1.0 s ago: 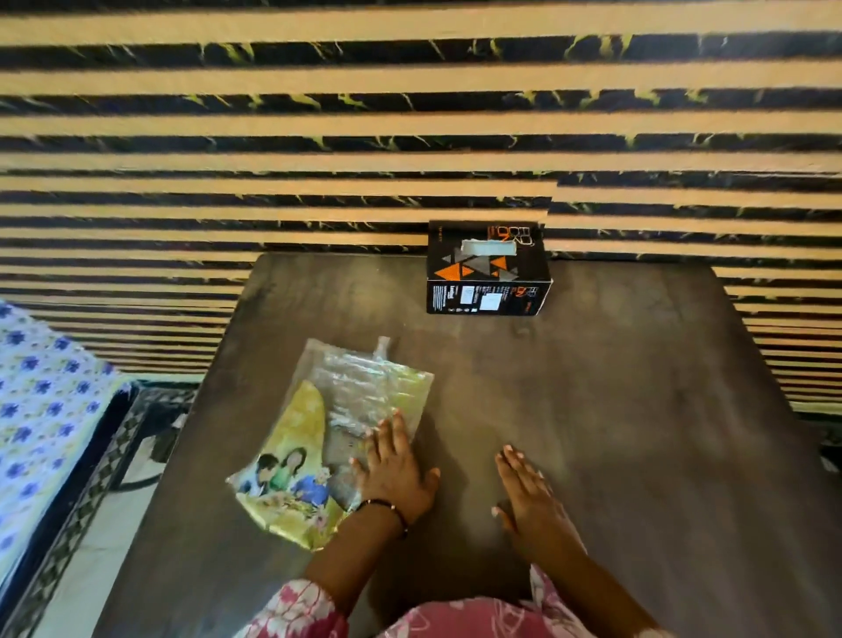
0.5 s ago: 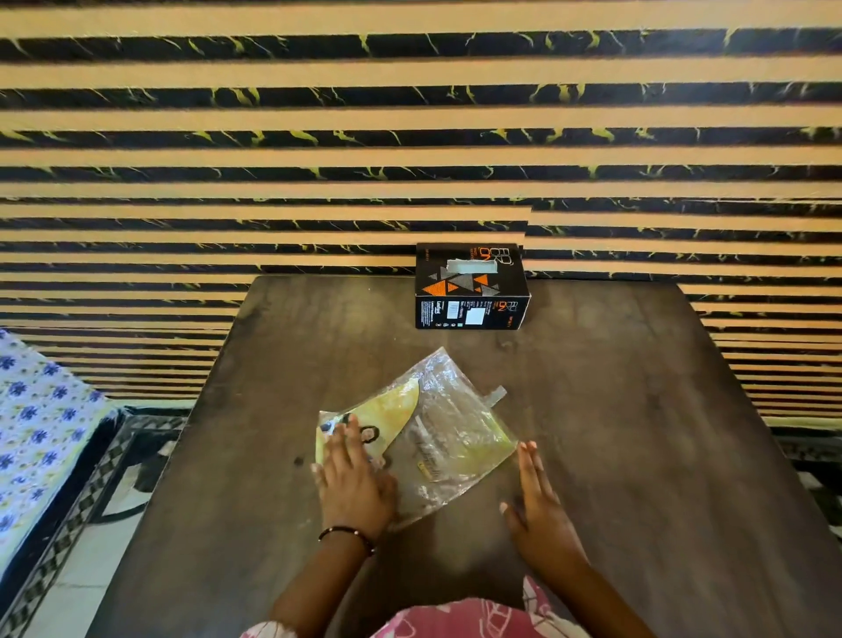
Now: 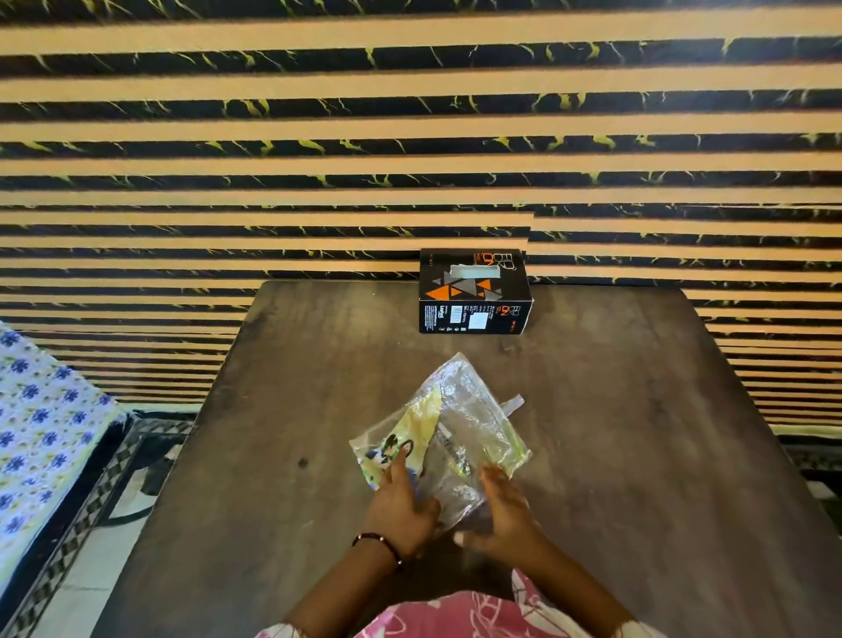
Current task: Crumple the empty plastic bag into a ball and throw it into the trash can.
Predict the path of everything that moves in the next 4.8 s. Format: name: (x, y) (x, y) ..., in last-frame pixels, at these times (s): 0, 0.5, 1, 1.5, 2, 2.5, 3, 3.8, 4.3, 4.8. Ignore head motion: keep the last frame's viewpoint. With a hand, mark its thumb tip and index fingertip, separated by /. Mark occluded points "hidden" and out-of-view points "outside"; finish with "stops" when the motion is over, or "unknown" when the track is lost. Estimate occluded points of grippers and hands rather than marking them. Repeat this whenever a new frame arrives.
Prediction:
clear plastic bag with yellow printed picture: (441, 441) (466, 449) (478, 484) (454, 493) (447, 508) (565, 566) outside outside outside outside
left hand: (436, 497)/(404, 445) (454, 488)/(459, 464) (477, 518)/(471, 474) (464, 519)/(445, 509) (451, 559)/(436, 490) (542, 594)/(534, 571) outside outside outside outside
right hand: (451, 533)/(482, 456) (484, 511)/(474, 471) (509, 507)/(483, 473) (456, 522)/(469, 445) (482, 540)/(454, 494) (555, 612)/(586, 554) outside outside outside outside

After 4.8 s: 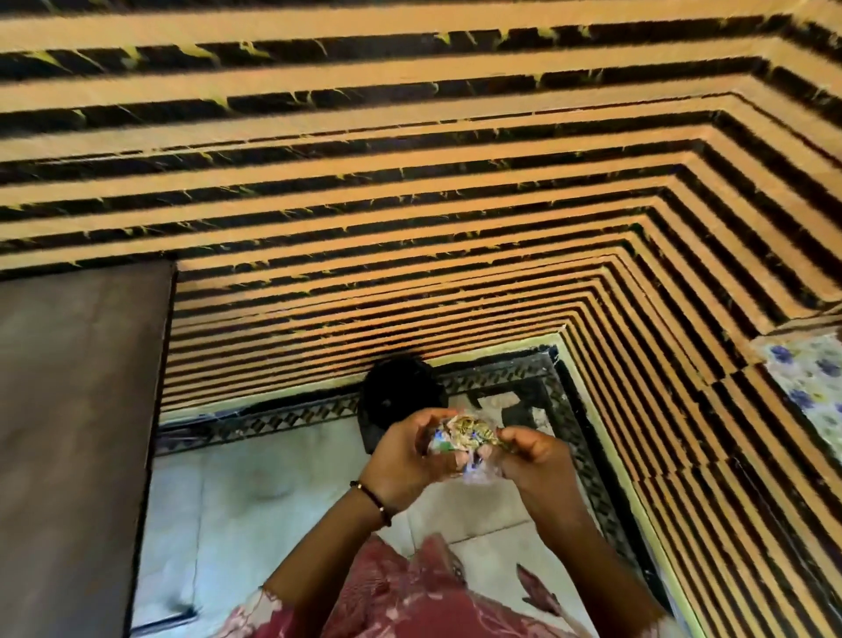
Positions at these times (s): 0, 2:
clear plastic bag with yellow printed picture: (467, 445) (395, 407)
left hand: (467, 458)/(463, 420) (378, 442)/(367, 420)
right hand: (486, 453)/(486, 455) (402, 423)/(403, 421)

